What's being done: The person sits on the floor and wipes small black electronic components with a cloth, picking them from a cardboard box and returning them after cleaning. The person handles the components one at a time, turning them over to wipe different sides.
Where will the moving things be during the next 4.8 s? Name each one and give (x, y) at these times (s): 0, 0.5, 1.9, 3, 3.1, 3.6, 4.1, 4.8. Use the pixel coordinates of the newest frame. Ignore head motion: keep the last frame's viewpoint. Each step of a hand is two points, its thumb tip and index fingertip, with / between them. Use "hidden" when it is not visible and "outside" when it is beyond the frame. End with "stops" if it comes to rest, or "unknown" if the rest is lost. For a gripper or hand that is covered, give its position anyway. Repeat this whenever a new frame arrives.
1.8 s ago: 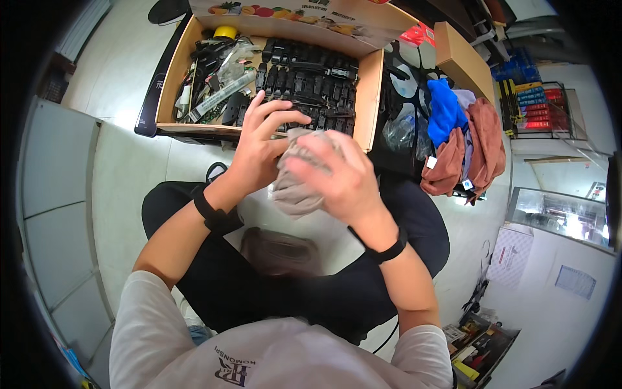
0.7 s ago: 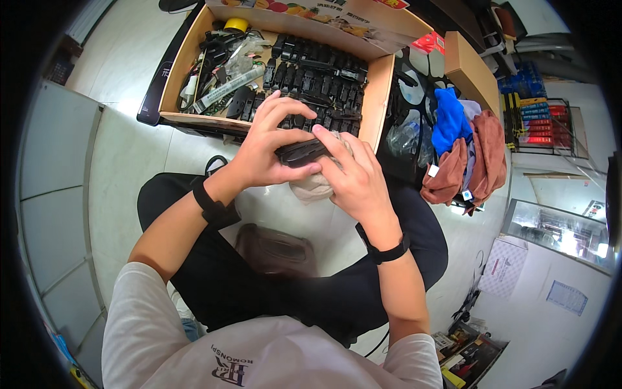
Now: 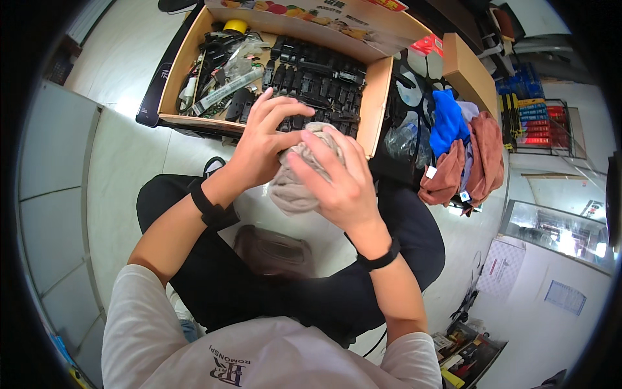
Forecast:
beige cloth: (301, 175) (312, 178) (313, 183) (324, 158) (328, 156) (302, 186) (317, 177) (306, 173)
black plastic component: hidden hidden (298, 150) (297, 147) (297, 147) (302, 146) (307, 145) (284, 154)
left hand: (286, 149)/(303, 139) (293, 152)/(309, 143) (301, 164)/(307, 138) (287, 156)/(304, 138) (286, 156)/(304, 138) (288, 149)/(302, 134) (295, 149)/(312, 135) (291, 152)/(300, 136)
right hand: (312, 174)/(297, 153) (319, 179)/(310, 156) (332, 184)/(318, 167) (330, 166)/(327, 145) (333, 165)/(331, 143) (312, 187)/(301, 169) (334, 180)/(320, 159) (315, 178)/(302, 160)

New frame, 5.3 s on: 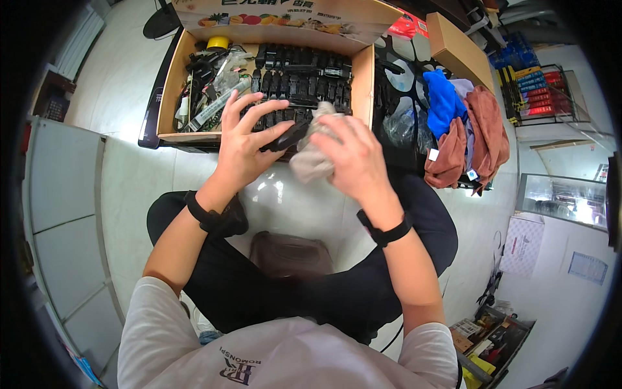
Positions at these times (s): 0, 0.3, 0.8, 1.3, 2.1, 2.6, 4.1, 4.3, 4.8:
beige cloth: (315, 151) (313, 175) (341, 141) (298, 175) (311, 178) (331, 147) (310, 170) stops
black plastic component: (290, 136) (293, 143) (285, 136) (289, 140) (295, 146) (293, 129) (296, 137) (279, 118) (268, 91)
left hand: (279, 146)/(289, 126) (275, 147)/(294, 133) (286, 145)/(291, 128) (284, 154)/(294, 141) (289, 158)/(299, 136) (287, 143)/(290, 124) (279, 146)/(289, 128) (268, 122)/(270, 108) (256, 99)/(258, 87)
right hand: (329, 157)/(317, 141) (332, 173)/(309, 156) (344, 150)/(334, 126) (311, 173)/(298, 155) (328, 175)/(311, 163) (345, 158)/(334, 136) (328, 168)/(304, 150) (329, 167)/(302, 146) (330, 170)/(304, 151)

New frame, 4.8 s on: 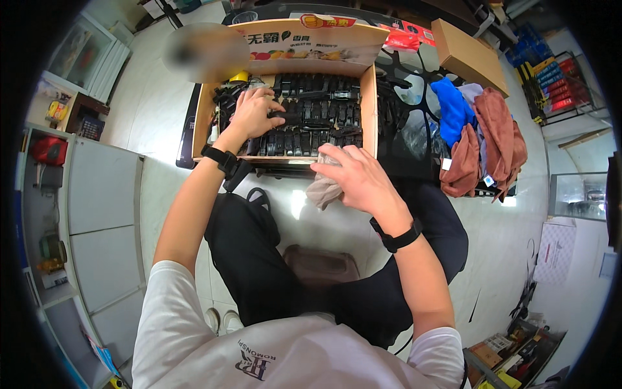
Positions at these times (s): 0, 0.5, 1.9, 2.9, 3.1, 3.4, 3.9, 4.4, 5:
beige cloth: (324, 184) (325, 182) (396, 166) (337, 180) (364, 169) (347, 182) (368, 161) (364, 186) (385, 153)
black plastic component: hidden hidden (404, 133) (351, 156) (338, 162) (325, 168) (343, 156) (350, 154) (343, 141)
left hand: (278, 123)/(280, 112) (277, 131)/(284, 113) (349, 145)/(359, 114) (324, 168)/(332, 158) (328, 171)/(336, 158) (329, 171)/(336, 159) (332, 165)/(342, 150) (335, 161)/(348, 147) (334, 148)/(336, 132)
right hand: (343, 184)/(318, 168) (343, 185)/(323, 172) (409, 175)/(404, 142) (353, 186)/(338, 169) (368, 176)/(362, 158) (354, 188)/(347, 169) (380, 168)/(372, 148) (382, 190)/(365, 169) (395, 163)/(387, 138)

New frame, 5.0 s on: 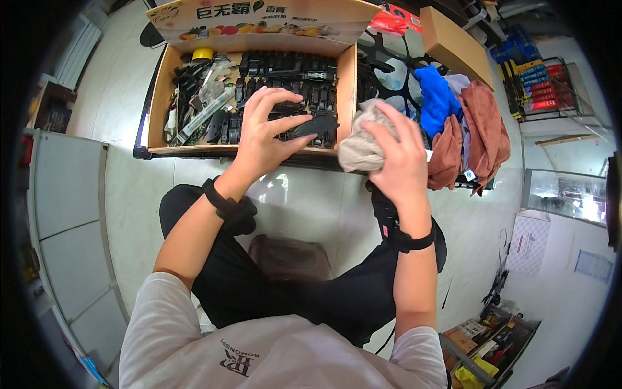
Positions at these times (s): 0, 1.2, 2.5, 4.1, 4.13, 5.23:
beige cloth: (363, 143) (324, 167) (344, 157) (334, 160) (329, 164) (325, 174)
black plastic component: (315, 127) (305, 148) (309, 144) (309, 151) (306, 153) (308, 147)
left hand: (304, 135)/(307, 117) (300, 149)/(315, 134) (308, 150)/(303, 138) (304, 157)/(305, 148) (303, 157)/(305, 149) (313, 155)/(313, 136)
right hand: (374, 154)/(367, 126) (337, 181)/(321, 157) (346, 166)/(344, 132) (342, 174)/(331, 148) (337, 178)/(324, 153) (342, 176)/(327, 156)

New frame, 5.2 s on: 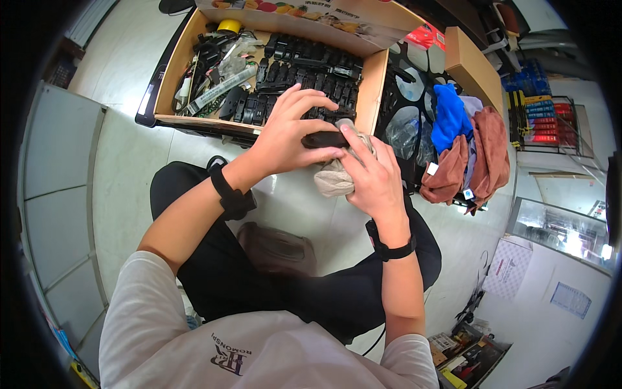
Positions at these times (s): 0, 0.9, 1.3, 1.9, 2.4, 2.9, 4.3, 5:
beige cloth: (336, 170) (335, 161) (355, 154) (346, 173) (346, 178) (343, 177) (341, 171) (335, 170)
black plastic component: (325, 140) (316, 143) (328, 138) (326, 142) (338, 145) (340, 145) (330, 126) (329, 126)
left hand: (329, 149)/(334, 130) (316, 144)/(325, 136) (320, 148)/(328, 139) (330, 153)/(327, 133) (318, 146)/(323, 139) (321, 146)/(324, 143) (308, 125)/(309, 110) (310, 130)/(303, 111)
right hand: (352, 175)/(343, 153) (340, 171)/(336, 144) (358, 168)/(353, 141) (353, 178)/(346, 158) (353, 183)/(339, 158) (356, 184)/(335, 157) (360, 173)/(342, 143) (352, 171)/(339, 140)

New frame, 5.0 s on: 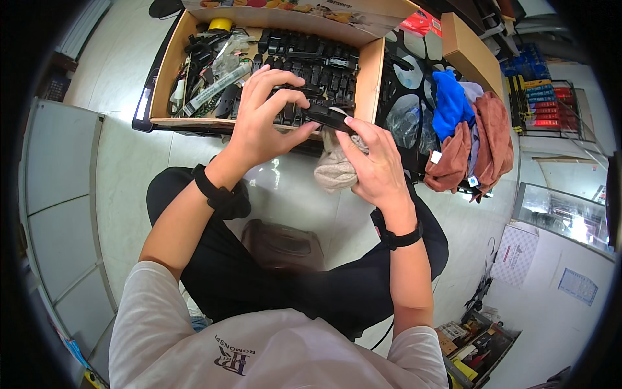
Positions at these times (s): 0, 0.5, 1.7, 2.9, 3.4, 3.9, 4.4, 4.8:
beige cloth: (336, 163) (332, 156) (324, 167) (336, 167) (346, 148) (329, 175) (343, 166) (351, 155)
black plastic component: (328, 119) (326, 115) (310, 130) (323, 134) (321, 131) (307, 134) (318, 134) (310, 135)
left hand: (308, 124)/(300, 105) (307, 118)/(303, 102) (300, 138)/(298, 123) (307, 144)/(319, 125) (303, 142)/(318, 129) (308, 139)/(315, 127) (316, 142)/(316, 127) (303, 142)/(305, 129)
right hand: (354, 163)/(339, 132) (351, 155)/(337, 129) (341, 173)/(321, 149) (353, 170)/(335, 146) (337, 160)/(339, 134) (343, 171)/(330, 154) (352, 170)/(337, 147) (355, 160)/(348, 138)

